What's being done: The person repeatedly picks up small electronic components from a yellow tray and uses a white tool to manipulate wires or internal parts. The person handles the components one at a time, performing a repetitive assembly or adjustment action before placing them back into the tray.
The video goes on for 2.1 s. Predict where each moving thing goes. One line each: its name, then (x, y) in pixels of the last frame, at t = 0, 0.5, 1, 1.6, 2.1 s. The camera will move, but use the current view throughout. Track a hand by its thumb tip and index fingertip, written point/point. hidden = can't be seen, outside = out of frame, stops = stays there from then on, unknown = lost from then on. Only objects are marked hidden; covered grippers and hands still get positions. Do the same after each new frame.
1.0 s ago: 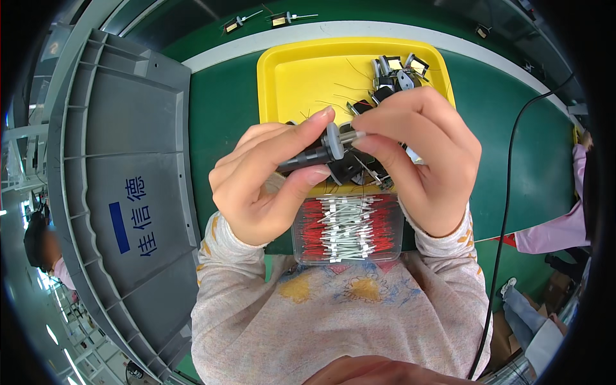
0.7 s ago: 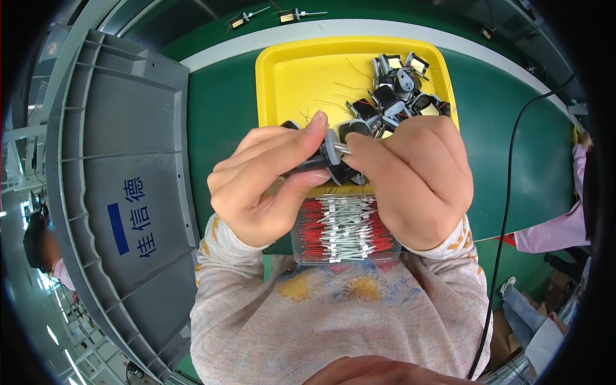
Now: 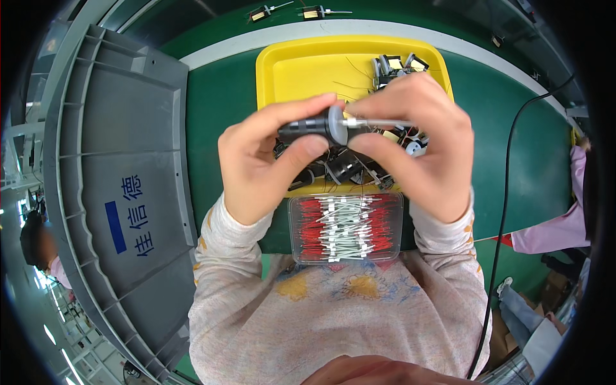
black component with grey cap and white stem: (322, 126) (325, 123) (337, 109) (255, 13) hidden
left hand: (323, 140)/(322, 95) (330, 139)/(326, 93) (325, 111)/(325, 81) (251, 9)/(251, 8) (378, 104)/(404, 91)
right hand: (368, 138)/(366, 112) (356, 118)/(361, 105) (355, 89)/(351, 73) (429, 130)/(432, 90) (488, 145)/(494, 121)

